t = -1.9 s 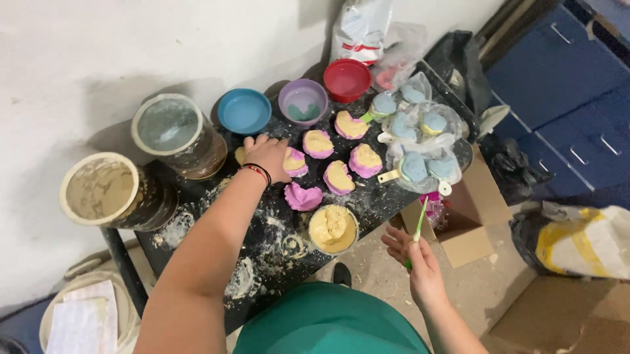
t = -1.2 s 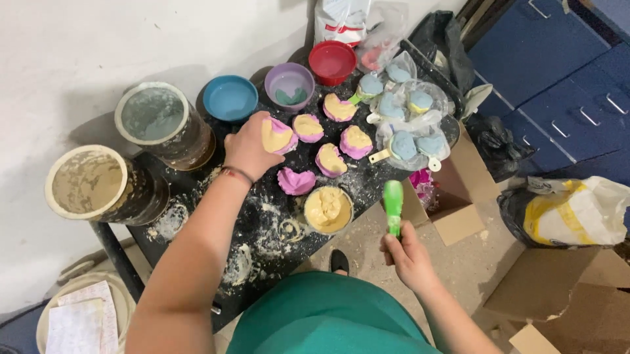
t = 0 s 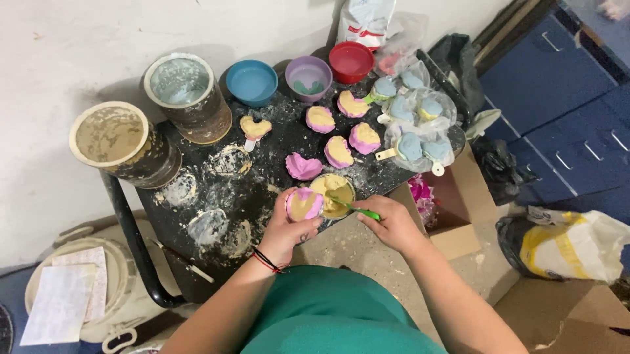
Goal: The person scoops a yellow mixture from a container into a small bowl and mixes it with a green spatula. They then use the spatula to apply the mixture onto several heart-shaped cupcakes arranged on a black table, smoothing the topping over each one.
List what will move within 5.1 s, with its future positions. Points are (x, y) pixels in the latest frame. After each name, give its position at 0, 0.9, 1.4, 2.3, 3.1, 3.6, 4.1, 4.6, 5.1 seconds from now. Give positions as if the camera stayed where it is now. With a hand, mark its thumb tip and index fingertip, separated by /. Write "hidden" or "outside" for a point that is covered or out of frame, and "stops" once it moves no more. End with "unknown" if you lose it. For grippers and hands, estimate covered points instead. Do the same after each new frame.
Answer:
green spatula: (355, 207) (354, 216) (360, 224) (378, 227) (359, 200) stops
pink mold with yellow filling: (304, 205) (318, 204) (320, 209) (321, 216) (323, 215) (322, 214) stops
left hand: (322, 221)/(296, 191) (336, 222)/(303, 181) (341, 231)/(312, 188) (334, 238)/(308, 194) (333, 232)/(312, 194) (334, 232)/(312, 193) stops
right hand: (357, 213)/(351, 205) (363, 236)/(360, 221) (372, 237)/(367, 228) (378, 231)/(375, 225) (365, 199)/(362, 197) stops

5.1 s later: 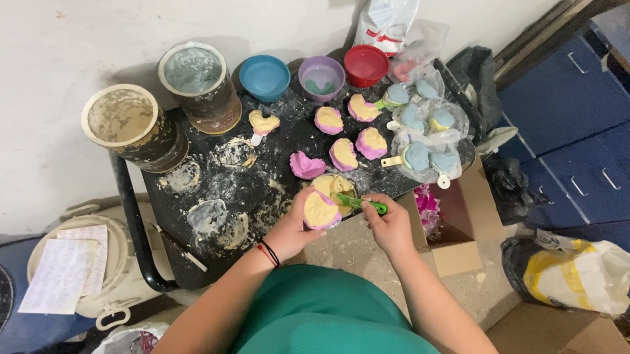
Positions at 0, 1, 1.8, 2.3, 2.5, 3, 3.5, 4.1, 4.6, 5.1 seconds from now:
green spatula: (359, 203) (368, 196) (375, 192) (361, 201) (363, 199) (361, 198) (365, 198) (356, 209) (357, 211) (366, 207)
pink mold with yellow filling: (321, 209) (317, 202) (289, 148) (304, 129) stops
pink heart-shaped mold: (306, 165) (306, 165) (306, 165) (306, 165) (306, 165) (306, 165) (306, 165) (306, 165) (309, 167) (292, 187)
left hand: (328, 230)/(315, 188) (322, 227)/(313, 181) (296, 171)/(288, 127) (308, 146)/(300, 111) (309, 149)/(303, 114) (295, 130)/(298, 105) (313, 212)/(303, 176) (298, 196)/(289, 165) (316, 172)/(290, 161) (313, 200)/(284, 176)
right hand: (366, 204)/(364, 201) (374, 199)/(376, 192) (381, 199)/(377, 193) (368, 200)/(362, 194) (369, 199)/(361, 193) (365, 200)/(362, 191) (367, 203)/(364, 197) (358, 213)/(355, 207) (360, 214)/(357, 207) (362, 209)/(360, 201)

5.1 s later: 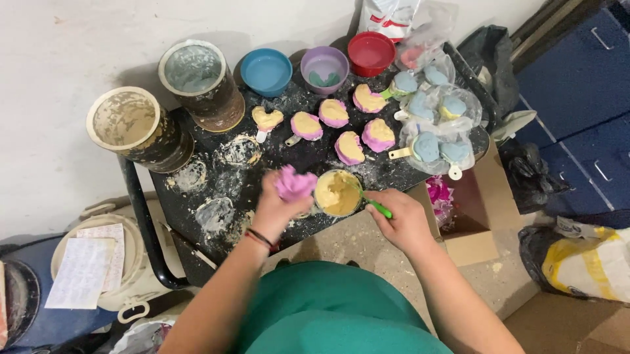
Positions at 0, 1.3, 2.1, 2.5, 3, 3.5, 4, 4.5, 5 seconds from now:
green spatula: (371, 203) (382, 199) (356, 216) (355, 216) (364, 214) (387, 213) (359, 206) (361, 201) (354, 190)
pink heart-shaped mold: (295, 184) (299, 196) (318, 185) (315, 184) (316, 187) (318, 190) (322, 192) (320, 193) (327, 194)
left hand: (316, 197)/(287, 173) (321, 215)/(285, 179) (337, 210)/(306, 160) (332, 205)/(302, 162) (334, 208)/(302, 166) (338, 209)/(304, 169) (338, 214)/(310, 174) stops
right hand: (367, 204)/(365, 196) (400, 199)/(391, 194) (357, 228)/(357, 217) (362, 228)/(355, 217) (371, 224)/(367, 215) (390, 221)/(388, 214) (361, 208)/(359, 202) (360, 199)/(360, 197) (357, 184)/(360, 184)

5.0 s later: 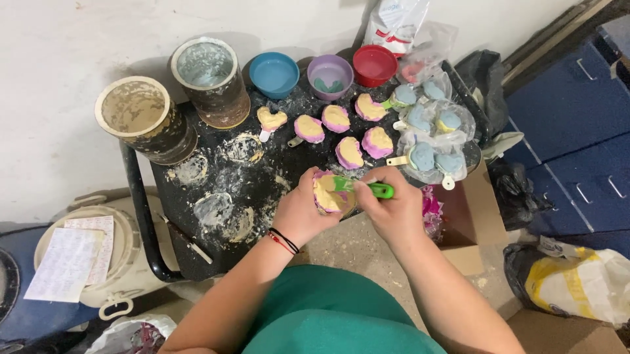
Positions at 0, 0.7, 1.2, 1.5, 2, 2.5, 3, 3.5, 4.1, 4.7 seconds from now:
green spatula: (358, 187) (373, 191) (365, 196) stops
pink heart-shaped mold: (330, 192) (313, 197) (326, 205) stops
left hand: (342, 213)/(316, 171) (329, 221)/(301, 177) (338, 224)/(312, 187) (339, 222)/(312, 185) stops
right hand: (361, 182)/(364, 182) (368, 193)/(377, 189) (365, 193)/(368, 192) stops

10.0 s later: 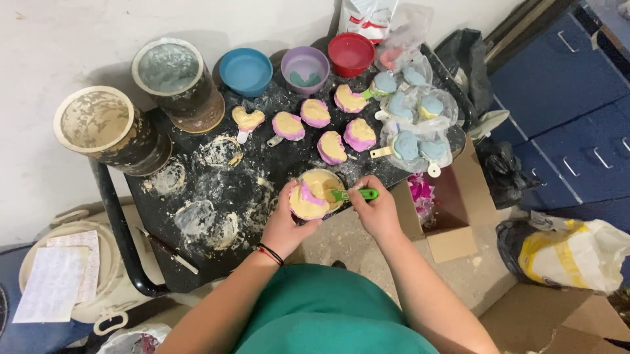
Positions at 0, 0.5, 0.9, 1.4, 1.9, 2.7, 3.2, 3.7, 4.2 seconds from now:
green spatula: (352, 195) (353, 195) (351, 195) (353, 202) (354, 197) (350, 206) (366, 196) (343, 208) (354, 197)
pink heart-shaped mold: (308, 201) (309, 203) (311, 200) (317, 200) (317, 203) (286, 194) (307, 193) (312, 189) (315, 190)
left hand: (323, 218)/(295, 181) (323, 220)/(295, 180) (324, 222)/(296, 176) (326, 225)/(305, 178) (327, 224)/(306, 178) (302, 211)/(274, 182) (320, 212)/(291, 170) (320, 211)/(292, 167) (324, 215)/(297, 168)
right hand: (354, 190)/(357, 191) (353, 191)/(356, 190) (350, 196)/(352, 189) (353, 201)/(363, 201) (354, 195)/(363, 193) (360, 201)/(357, 198) (376, 200)/(378, 193) (336, 213)/(340, 203) (358, 200)/(364, 196)

